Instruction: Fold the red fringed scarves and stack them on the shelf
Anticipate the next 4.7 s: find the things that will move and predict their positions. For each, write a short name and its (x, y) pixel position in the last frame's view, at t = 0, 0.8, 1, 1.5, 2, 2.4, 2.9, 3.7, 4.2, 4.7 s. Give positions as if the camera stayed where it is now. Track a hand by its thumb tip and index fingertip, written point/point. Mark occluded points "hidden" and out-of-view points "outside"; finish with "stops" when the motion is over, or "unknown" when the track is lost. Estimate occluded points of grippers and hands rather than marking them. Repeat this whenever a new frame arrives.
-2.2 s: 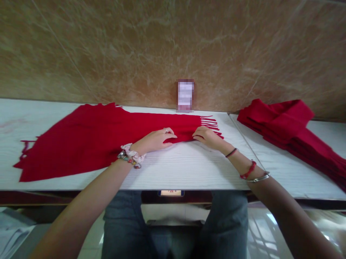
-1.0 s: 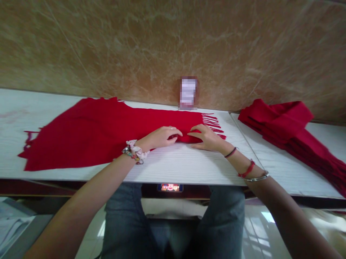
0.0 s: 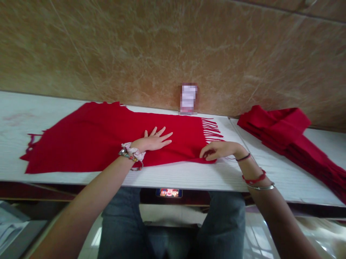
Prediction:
right hand: (206, 160)/(200, 162) (211, 148)/(208, 150) (227, 146)/(225, 149) (235, 154)/(231, 158) (219, 155)/(214, 156) (219, 155)/(216, 157) (230, 160)/(225, 161) (201, 143)/(199, 134) (198, 139)/(197, 129) (213, 135)/(209, 128)

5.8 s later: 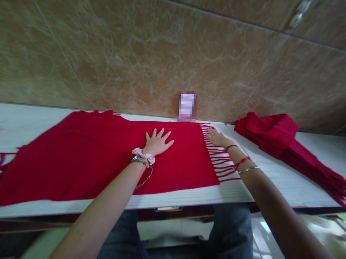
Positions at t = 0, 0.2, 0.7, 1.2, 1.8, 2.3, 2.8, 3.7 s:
red fringed scarf: (114, 153) (114, 152) (112, 153) (112, 152) (111, 144) (114, 144) (115, 145) (141, 158)
right hand: (205, 135)/(204, 131) (202, 129)/(202, 123) (209, 128)/(209, 124) unknown

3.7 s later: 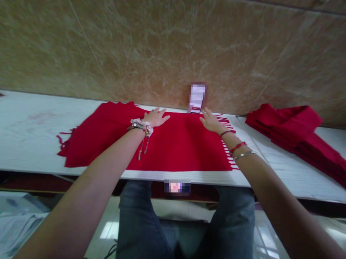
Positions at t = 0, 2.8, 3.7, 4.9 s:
red fringed scarf: (154, 144) (134, 144) (137, 147) (147, 148)
left hand: (169, 118)/(165, 112) (60, 120)/(46, 112) (128, 131)/(128, 124) (142, 144)/(143, 132)
right hand: (200, 119)/(201, 112) (197, 138)/(194, 131) (199, 139)/(195, 131) (214, 148)/(209, 139)

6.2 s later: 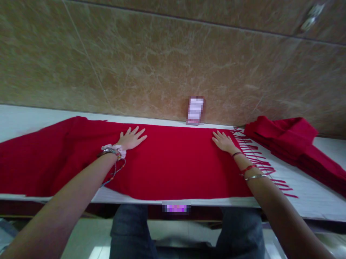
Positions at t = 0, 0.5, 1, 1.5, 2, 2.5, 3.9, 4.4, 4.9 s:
red fringed scarf: (141, 160) (133, 158) (125, 160) (121, 161) (134, 165) (132, 158) (143, 160) (141, 170) (144, 173)
right hand: (212, 139)/(212, 133) (173, 133)/(174, 124) (156, 144)/(157, 136) (138, 148)/(140, 138) (186, 145)/(187, 136) (196, 143)/(196, 135) (250, 140)/(246, 139) (266, 170)/(261, 172) (278, 176)/(274, 180)

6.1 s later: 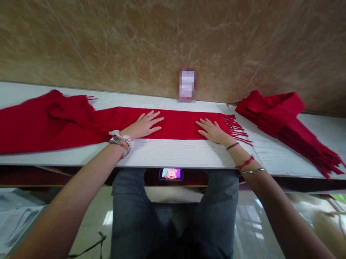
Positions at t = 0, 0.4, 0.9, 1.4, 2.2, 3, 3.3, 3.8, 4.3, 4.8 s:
right hand: (199, 130)/(196, 122) (184, 123)/(183, 113) (214, 120)/(213, 115) (211, 119)/(211, 113) (201, 133)/(197, 130) (205, 134)/(199, 134) (205, 132)/(201, 132) (206, 131)/(201, 131) (211, 135)/(201, 133) (212, 139)/(202, 139)

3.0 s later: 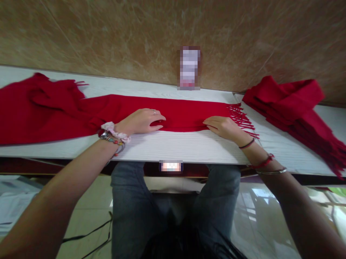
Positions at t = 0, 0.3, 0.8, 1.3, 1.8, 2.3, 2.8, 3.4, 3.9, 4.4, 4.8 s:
red fringed scarf: (111, 111) (110, 111) (110, 111) (111, 115) (110, 116) (108, 116) (107, 117) (107, 118) (109, 117) (109, 117) (112, 117)
left hand: (162, 126)/(165, 121) (165, 128)/(167, 120) (161, 120)/(163, 119) (161, 129)/(164, 128) (160, 133)/(165, 133) (158, 135)/(163, 135) (155, 135)/(161, 136) (157, 139)/(162, 141) (189, 126)/(194, 118) (189, 133)/(194, 121) (190, 133)/(194, 120)
right hand: (207, 126)/(201, 126) (208, 124)/(202, 124) (208, 123)/(203, 122) (213, 127)/(202, 125) (214, 131)/(203, 131) (218, 138)/(206, 138) (220, 141)/(207, 141) (222, 143)/(208, 144) (221, 141)/(208, 140) (248, 139)/(234, 135) (260, 125)/(241, 120)

